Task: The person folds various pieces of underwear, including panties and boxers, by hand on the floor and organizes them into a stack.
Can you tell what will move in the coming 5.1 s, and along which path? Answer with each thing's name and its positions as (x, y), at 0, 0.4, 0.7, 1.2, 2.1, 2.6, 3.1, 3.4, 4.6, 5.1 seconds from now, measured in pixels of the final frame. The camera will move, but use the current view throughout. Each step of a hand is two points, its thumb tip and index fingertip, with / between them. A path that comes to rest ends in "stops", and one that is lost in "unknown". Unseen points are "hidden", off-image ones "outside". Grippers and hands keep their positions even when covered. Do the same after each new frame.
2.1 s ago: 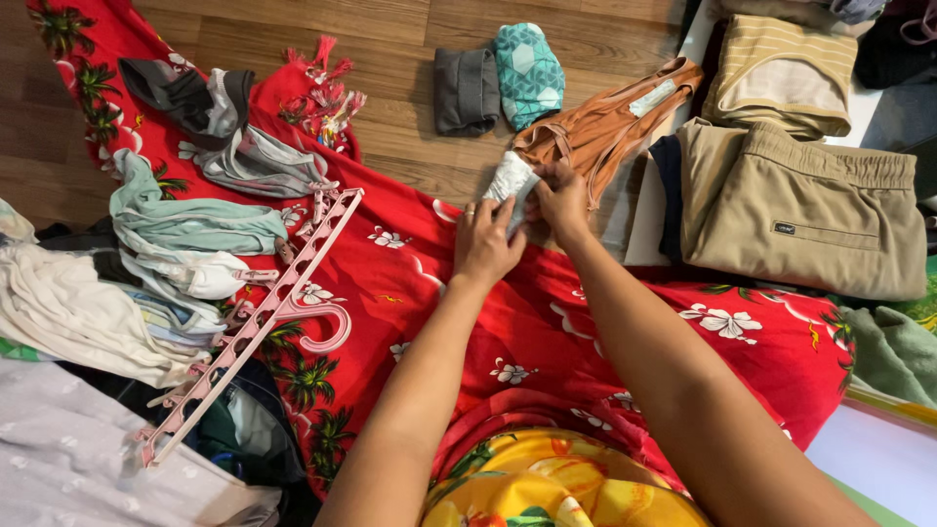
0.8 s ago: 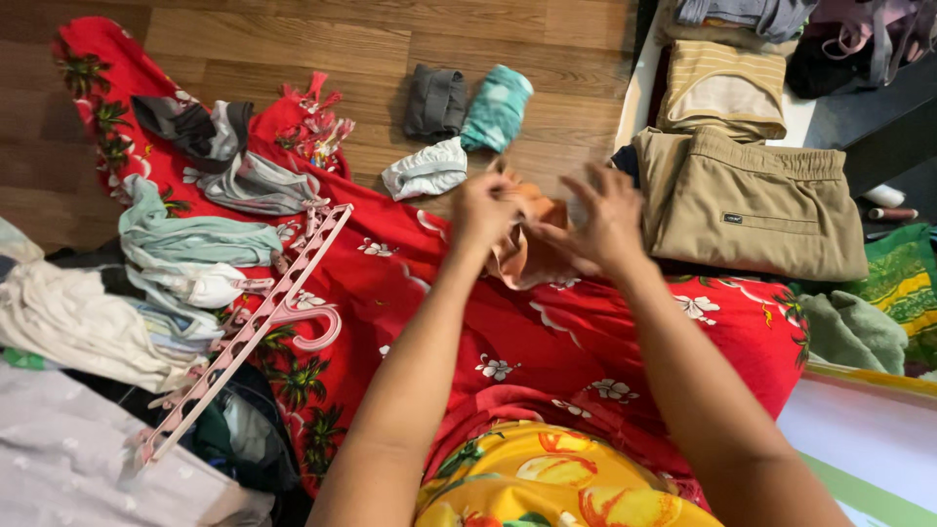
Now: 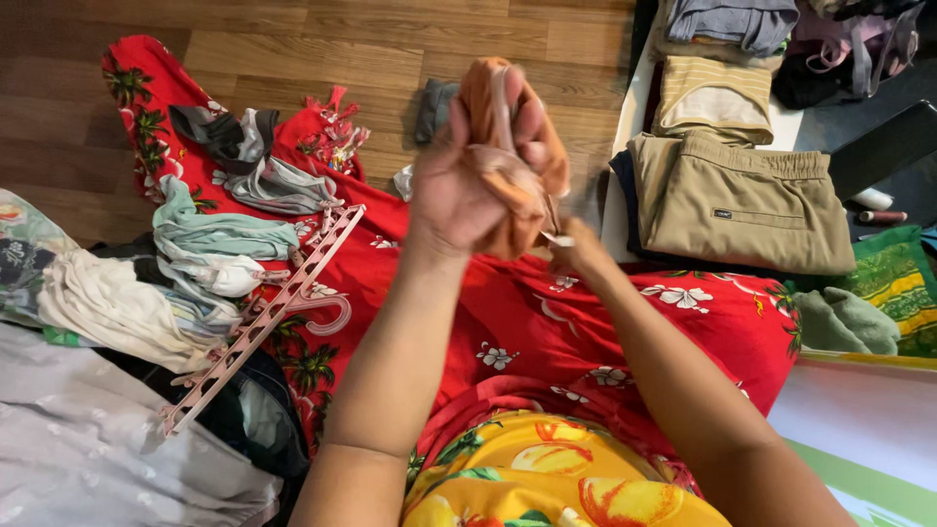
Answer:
orange panties: (509, 158) (524, 149) (480, 212) (541, 110) (518, 174) (514, 154) (519, 145) (520, 172) (511, 190) (514, 193)
left hand: (454, 113)/(510, 95) (383, 127)/(405, 115) (332, 129)/(355, 121) (422, 172)/(415, 155) (449, 184)/(391, 155) (364, 136)/(365, 134) (361, 118)/(368, 101) (373, 161)/(370, 119) (514, 233)/(510, 240) (509, 255)/(496, 257)
right hand: (549, 243)/(541, 238) (675, 175)/(629, 138) (596, 263)/(574, 225) (587, 166)/(608, 121) (612, 200)/(601, 193) (631, 150)/(639, 140) (677, 119)/(681, 96) (699, 128)/(699, 106) (529, 246)/(522, 241) (520, 264)/(531, 262)

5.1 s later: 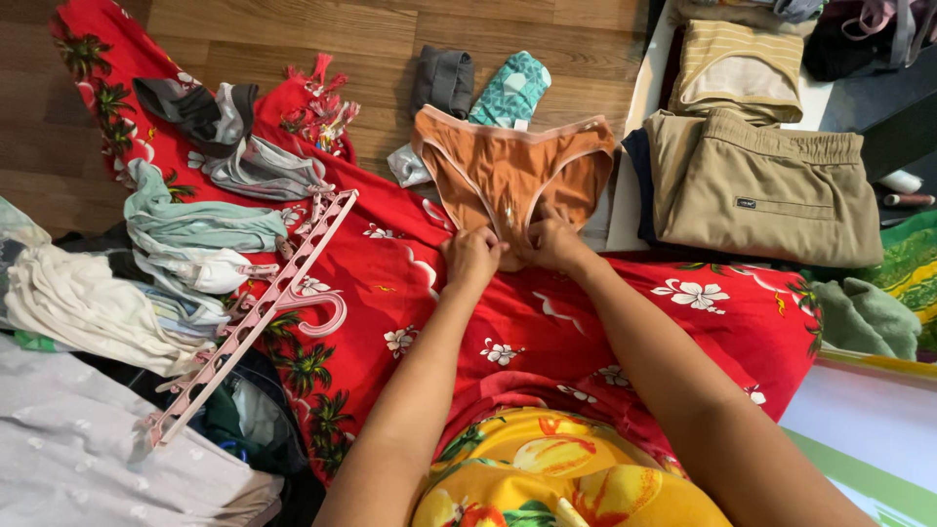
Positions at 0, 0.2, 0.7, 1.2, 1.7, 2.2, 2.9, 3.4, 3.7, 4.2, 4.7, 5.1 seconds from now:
orange panties: (512, 176) (519, 182) (521, 203) (518, 180) (525, 103) (509, 99) (534, 196) (525, 191) (523, 186) (514, 186) (513, 190) (528, 192)
left hand: (507, 242)/(493, 244) (501, 234)/(492, 232) (447, 126)/(425, 124) (405, 156)/(408, 137) (359, 90)/(352, 64) (316, 46)/(306, 46) (413, 141)/(396, 144) (525, 186)/(542, 167) (539, 193)/(537, 141) (419, 146)/(396, 137) (429, 149)/(417, 153) (491, 137)/(493, 131)
right hand: (518, 251)/(530, 249) (541, 248)/(548, 236) (593, 143)/(613, 121) (628, 127)/(631, 111) (706, 67)/(716, 50) (709, 25)/(703, 28) (659, 105)/(675, 75) (511, 267)/(503, 222) (497, 313)/(506, 242) (508, 219)/(506, 212) (465, 218)/(462, 172) (544, 160)/(532, 147)

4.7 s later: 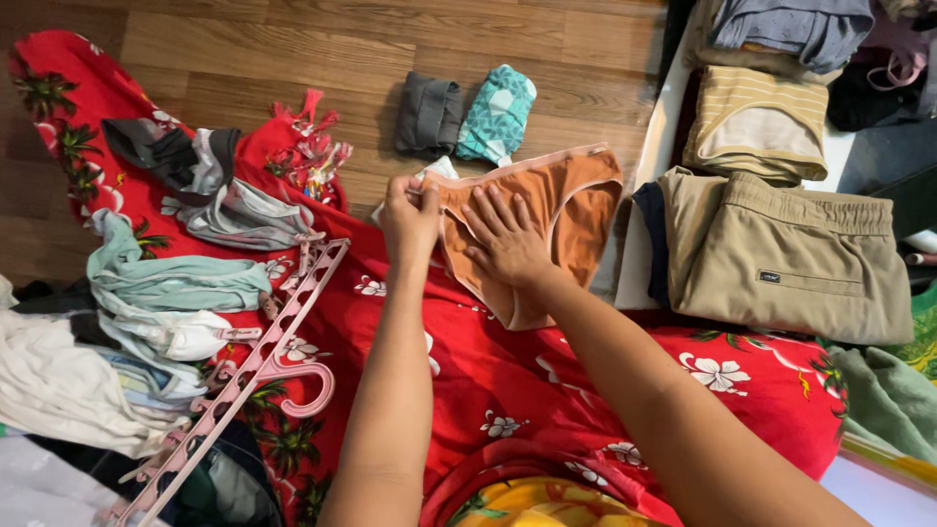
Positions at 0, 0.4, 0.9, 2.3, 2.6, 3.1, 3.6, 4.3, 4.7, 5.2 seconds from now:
orange panties: (520, 227) (535, 230) (549, 228) (523, 259) (526, 269) (510, 223) (524, 232) (530, 233) (530, 242) (521, 231)
left hand: (433, 184)/(420, 187) (499, 174)/(501, 168) (528, 205)/(535, 176) (508, 200)/(502, 166) (524, 228)/(519, 200) (479, 151)/(480, 144) (497, 192)/(499, 178) (523, 183)/(505, 186) (538, 210)/(532, 194) (516, 231)/(521, 214)
right hand: (468, 252)/(467, 205) (552, 195)/(541, 182) (596, 170)/(634, 143) (532, 196)/(553, 175) (527, 219)/(527, 201) (562, 268)/(551, 257) (505, 264)/(495, 235) (491, 262)/(501, 218) (550, 220)/(548, 211) (527, 260)/(528, 223)

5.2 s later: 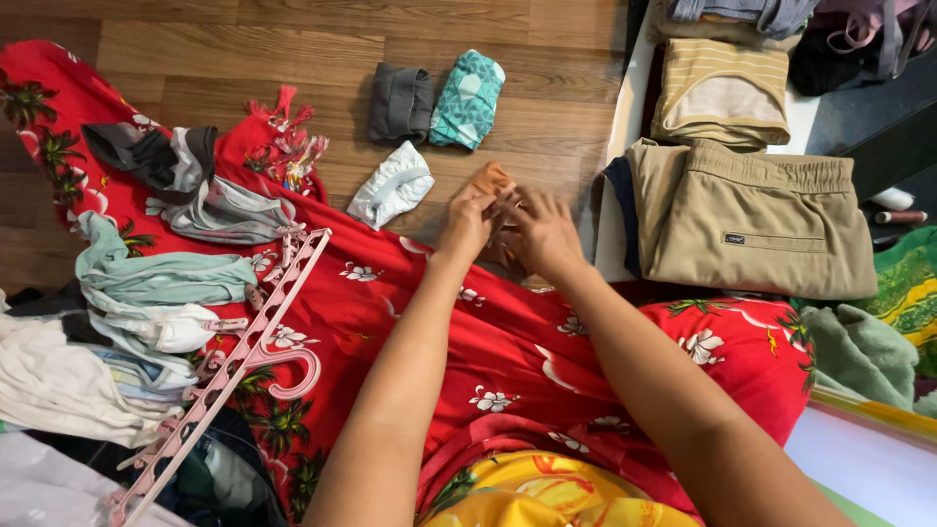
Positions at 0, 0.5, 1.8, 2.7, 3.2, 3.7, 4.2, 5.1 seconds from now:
orange panties: (498, 212) (491, 216) (505, 208) (488, 196) (482, 198) (479, 192) (514, 197) (587, 132)
folded white underwear: (391, 186) (391, 186) (391, 186) (391, 186) (391, 186) (391, 186) (399, 181) (550, 131)
left hand: (493, 214)/(497, 196) (483, 209)/(481, 204) (501, 209)/(506, 194) (494, 206)/(501, 178) (472, 229)/(473, 213) (471, 221)/(471, 208) (385, 180)/(380, 160) (536, 149)/(525, 139)
right hand: (505, 240)/(503, 203) (505, 247)/(502, 212) (534, 228)/(532, 213) (503, 188)/(515, 182) (509, 207)/(513, 199) (499, 214)/(502, 182) (521, 208)/(521, 201) (552, 159)/(605, 106)

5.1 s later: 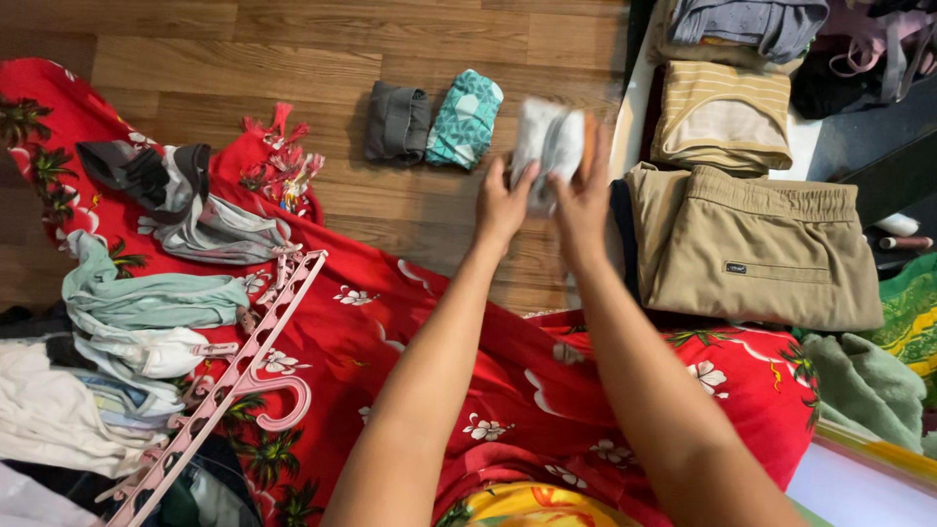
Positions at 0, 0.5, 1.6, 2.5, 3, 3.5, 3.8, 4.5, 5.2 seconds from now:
orange panties: (586, 149) (570, 109) stops
folded white underwear: (548, 149) (523, 108) (524, 133) stops
pink clip hanger: (231, 384) (231, 384) (175, 427) (334, 163) (633, 211) (424, 242) (420, 196) (330, 231) (313, 237)
bunch of assorted socks: (146, 310) (146, 310) (146, 310) (241, 211) (525, 211) (494, 331) (476, 317) (448, 332) (440, 332)
left hand: (535, 166)/(524, 155) (521, 187)/(504, 153) (271, 318)/(244, 300) (177, 288)/outside (529, 197)/(351, 43) (396, 264)/(333, 190) (318, 206)/(329, 181) (219, 243)/(227, 223) (267, 243)/(191, 193)
right hand: (549, 177)/(603, 125) (517, 177)/(527, 129) (305, 313)/(265, 283) (437, 82)/(441, 88) (653, 180)/(644, 178) (593, 241)/(597, 242) (604, 244)/(611, 236) (615, 232)/(616, 229) (580, 224)/(589, 222)

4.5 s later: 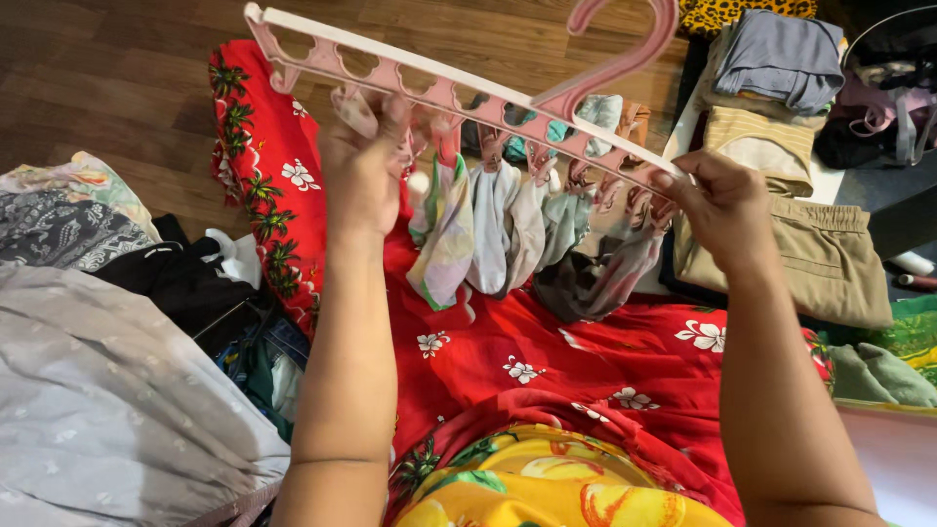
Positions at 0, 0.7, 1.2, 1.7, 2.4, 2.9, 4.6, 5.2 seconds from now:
pink clip hanger: (476, 100) (460, 113) (461, 92) (436, 71) (397, 80) (418, 69) outside hidden
bunch of assorted socks: (520, 234) (512, 243) (514, 234) (514, 229) (507, 240) (487, 251) (477, 242) (477, 242)
left hand: (401, 111)/(405, 105) (415, 136)/(377, 99) (471, 148)/(456, 141) (451, 118)/(453, 108) (473, 142)/(460, 124) (480, 143)/(473, 129) (520, 83)/(505, 51) (517, 182)/(515, 170)
right hand: (657, 177)/(659, 180) (630, 176)/(637, 180) (634, 171)/(644, 175) (626, 162)/(630, 166) (595, 169)/(600, 171) (571, 185)/(572, 180) (579, 62)/(561, 61) (529, 182)/(520, 173)

